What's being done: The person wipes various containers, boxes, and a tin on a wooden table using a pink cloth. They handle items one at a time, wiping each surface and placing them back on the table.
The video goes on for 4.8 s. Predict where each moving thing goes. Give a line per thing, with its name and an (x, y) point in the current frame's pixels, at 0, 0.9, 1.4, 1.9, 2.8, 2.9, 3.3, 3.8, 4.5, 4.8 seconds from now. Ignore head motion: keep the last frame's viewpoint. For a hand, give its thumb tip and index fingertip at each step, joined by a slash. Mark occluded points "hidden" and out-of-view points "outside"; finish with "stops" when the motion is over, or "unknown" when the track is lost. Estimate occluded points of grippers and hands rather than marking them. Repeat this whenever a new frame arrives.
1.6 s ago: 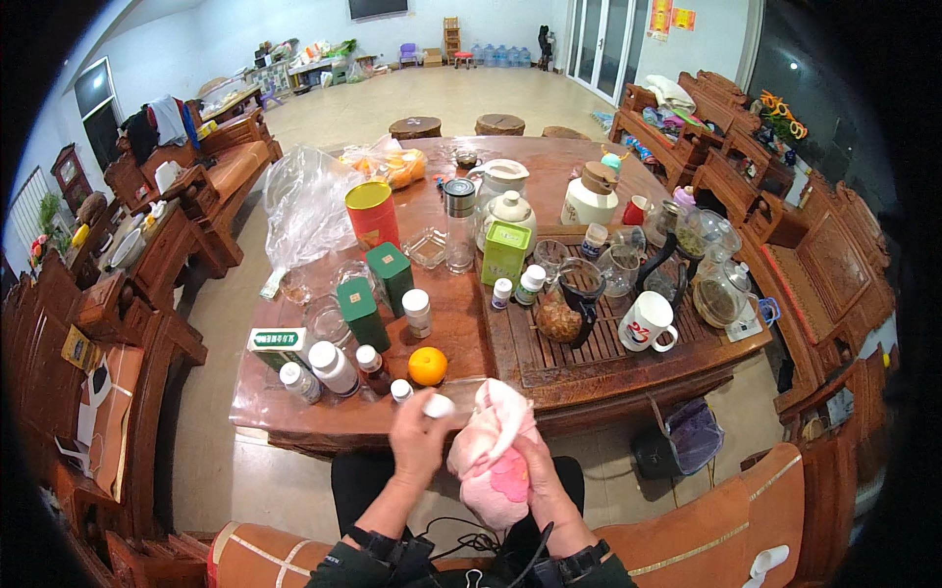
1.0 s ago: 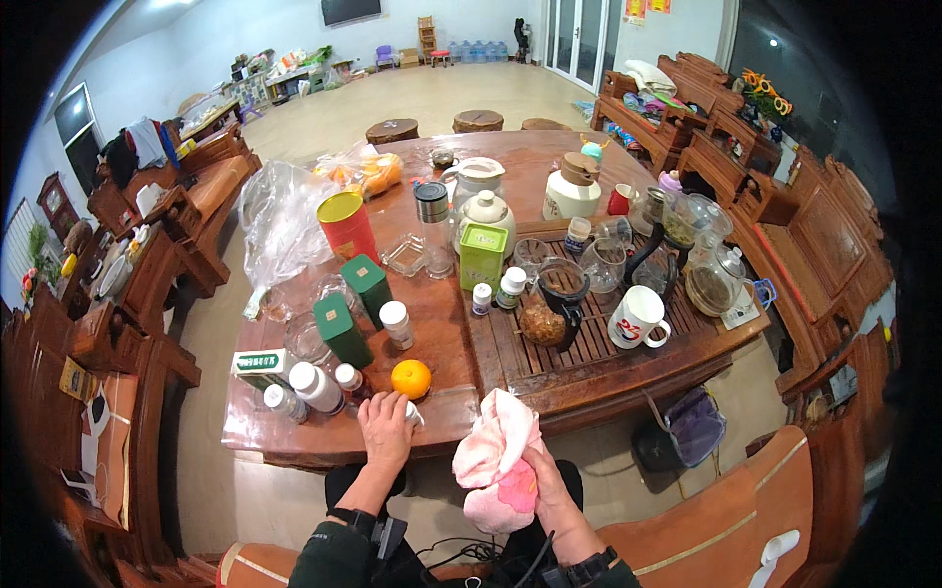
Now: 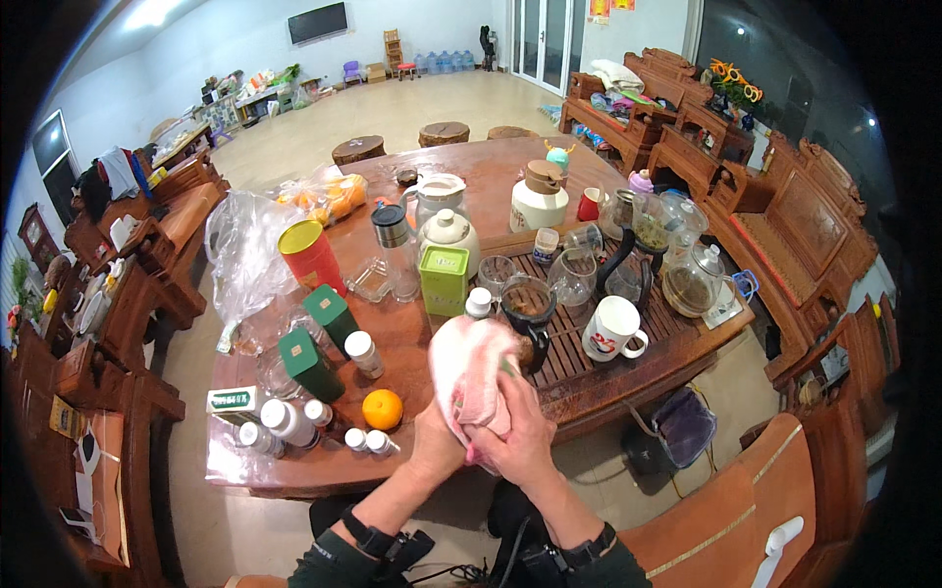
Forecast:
pink cloth: (471, 375) (485, 471) (505, 447) (520, 440) (524, 435) (518, 432) (492, 438) (479, 416) (477, 440) (498, 416)
small white bottle with purple label: (450, 358) (458, 444) hidden hidden (406, 425) stops
white bottle with green label: (478, 304) (478, 304) (478, 304) (483, 301) (459, 326) (458, 346) (478, 392) (441, 382) (439, 376) (411, 361)
left hand: (475, 415)/(472, 387) (461, 455)/(456, 422) (406, 429)/(411, 408) (469, 321)/(481, 290) (453, 332)/(438, 307) (454, 346)/(442, 321) (469, 402)/(458, 371) (444, 384)/(444, 366) (445, 386)/(427, 358) (412, 366)/(404, 344)
right hand: (477, 421)/(509, 369) (488, 447)/(491, 417) (532, 427)/(523, 401) (546, 428)/(539, 399) (545, 423)/(543, 395) (543, 411)/(545, 387) (525, 400)/(512, 374) (475, 429)/(506, 395) (483, 430)/(491, 401) (508, 417)/(520, 388)

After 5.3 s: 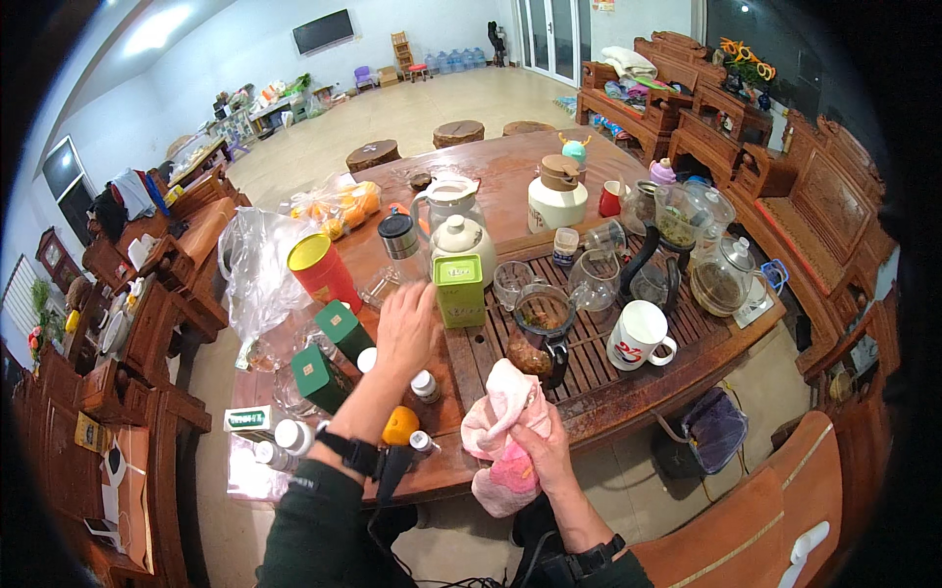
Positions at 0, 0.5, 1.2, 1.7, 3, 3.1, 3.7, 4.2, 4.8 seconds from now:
pink cloth: (503, 432) (504, 432) (448, 492) (507, 482) (459, 531) (460, 530) (399, 521) (407, 514) (466, 490)
light green tea tin: (459, 290) (464, 296) (467, 465) (448, 503) (363, 500) (350, 499) (259, 463) (248, 460) (248, 460)
left hand: (434, 329)/(429, 284) (448, 320)/(442, 268) (479, 482)/(472, 438) (463, 538)/(416, 449) (387, 526)/(333, 485) (367, 524)/(316, 486) (267, 474)/(232, 460) (275, 423)/(240, 398) (320, 368)/(284, 354)
right hand: (512, 427)/(526, 399) (512, 433)/(526, 403) (475, 513)/(473, 473) (510, 476)/(513, 436) (468, 507)/(460, 486) (468, 505)/(460, 486) (407, 511)/(404, 483) (416, 508)/(414, 477) (481, 488)/(478, 457)

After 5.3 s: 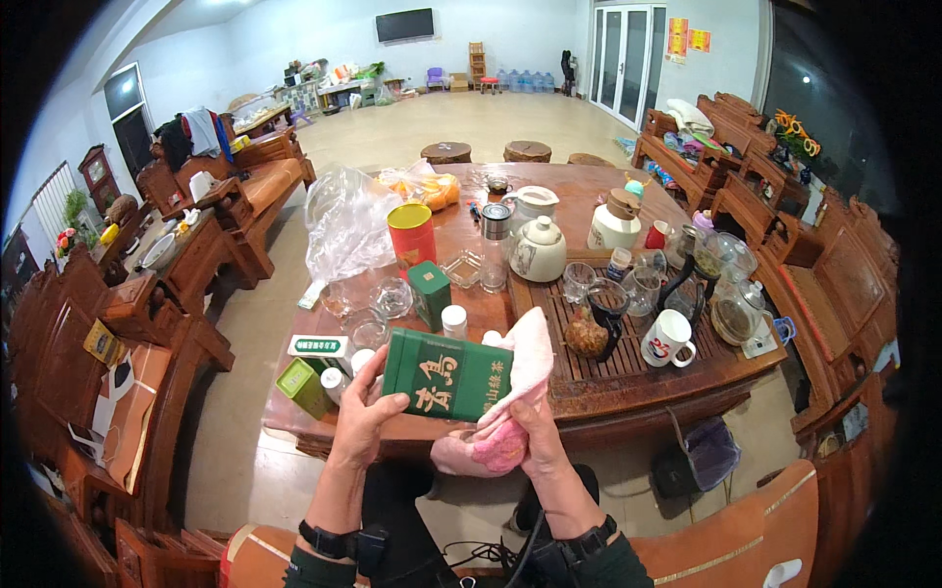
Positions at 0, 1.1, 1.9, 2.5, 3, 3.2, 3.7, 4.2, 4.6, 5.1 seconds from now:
pink cloth: (511, 404) (533, 422) (510, 417) (536, 498) (529, 485) (545, 435) (560, 405) (540, 394) (552, 391) (563, 382)
dark green tea tin: (446, 378) (477, 428) (469, 454) (489, 459) (509, 409) (459, 357) (406, 316) (409, 322) stops
dark green tea tin: (430, 294) (430, 294) (430, 294) (430, 294) (430, 294) (430, 294) (430, 294) (430, 294) (431, 293) (444, 264)
left hand: (405, 398)/(389, 348) (476, 464)/(462, 395) (486, 470)/(434, 395) (479, 473)/(443, 389) (504, 444)/(463, 361) (450, 392)/(417, 322) (398, 337)/(378, 303) (413, 322)/(383, 278) (434, 311)/(409, 265) (441, 301)/(412, 219)
right hand: (517, 401)/(509, 366) (530, 443)/(542, 401) (505, 454)/(517, 410) (544, 442)/(523, 415) (567, 430)/(531, 411) (580, 406)/(557, 393) (574, 394)/(571, 375) (553, 385)/(551, 368) (566, 387)/(560, 375) (577, 383)/(575, 357)

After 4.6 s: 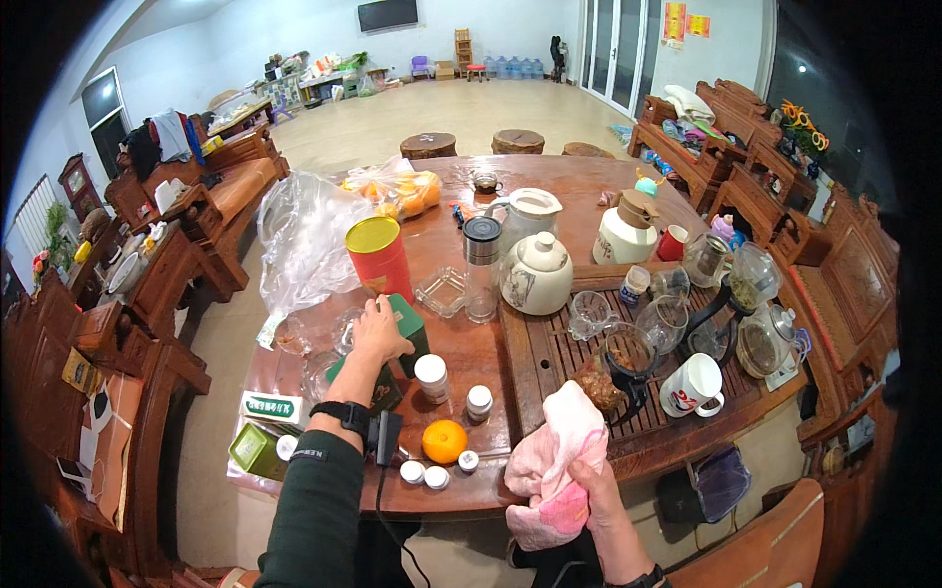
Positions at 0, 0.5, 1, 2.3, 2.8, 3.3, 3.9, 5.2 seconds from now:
pink cloth: (555, 463) (571, 472) (460, 542) outside (530, 568) (513, 571) outside (473, 543)
dark green tea tin: (403, 331) (404, 334) hidden (520, 570) (480, 556) (447, 552) (452, 575) (458, 573)
left hand: (409, 351)/(377, 293) (407, 374)/(356, 263) outside/(509, 531) outside/(418, 475) (466, 587)/(372, 483) (437, 574)/(343, 479) outside/(359, 510) (491, 579)/(464, 524)
right hand: (573, 465)/(564, 438) (589, 480)/(586, 434) (501, 566)/(516, 514) (593, 528)/(544, 501) (590, 509)/(532, 494) (564, 528)/(532, 501) (546, 550)/(512, 534) (492, 577)/(492, 543)

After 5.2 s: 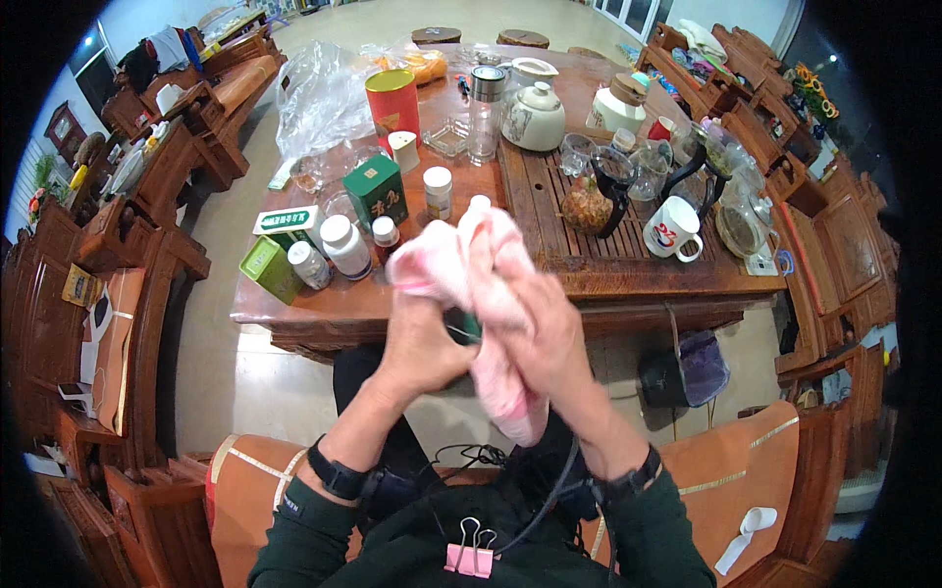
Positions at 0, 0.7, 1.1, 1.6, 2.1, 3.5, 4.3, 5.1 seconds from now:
pink cloth: (478, 287) (487, 278) (582, 307) (446, 291) (497, 398) (491, 359) hidden hidden
dark green tea tin: (462, 325) (484, 344) (455, 340) (483, 373) (460, 322) (329, 274) hidden hidden
red canister with gold lid: (393, 107) (393, 107) (393, 107) (393, 107) (393, 107) (393, 107) (398, 102) (382, 90)
left hand: (494, 339)/(470, 266) (485, 392)/(452, 286) (463, 401)/(396, 273) (492, 409)/(454, 299) (474, 373)/(397, 273) (356, 289)/(283, 263) (409, 108)/(357, 75) (389, 91)/(346, 71)
right hand: (496, 333)/(496, 286) (519, 305)/(524, 274) (622, 264)/(641, 235) (479, 339)/(483, 293) (518, 336)/(488, 330) (525, 330)/(502, 327) unknown

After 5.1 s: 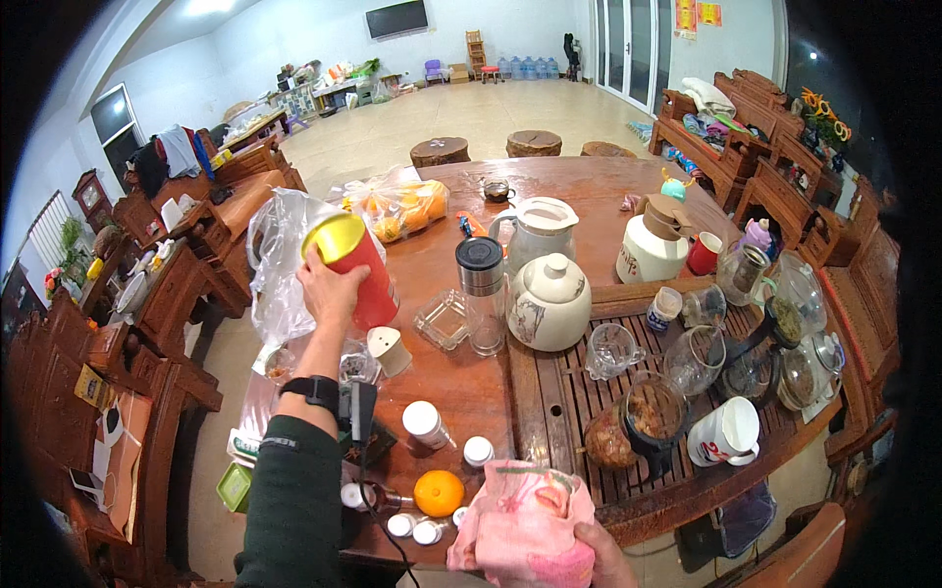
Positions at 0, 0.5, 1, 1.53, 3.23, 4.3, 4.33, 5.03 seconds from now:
pink cloth: hidden (556, 566) outside outside outside outside outside outside
red canister with gold lid: (353, 270) (331, 547) outside outside outside hidden hidden outside
left hand: (363, 270)/(308, 244) (285, 579)/(207, 401) outside outside (115, 576)/(137, 513) outside outside outside

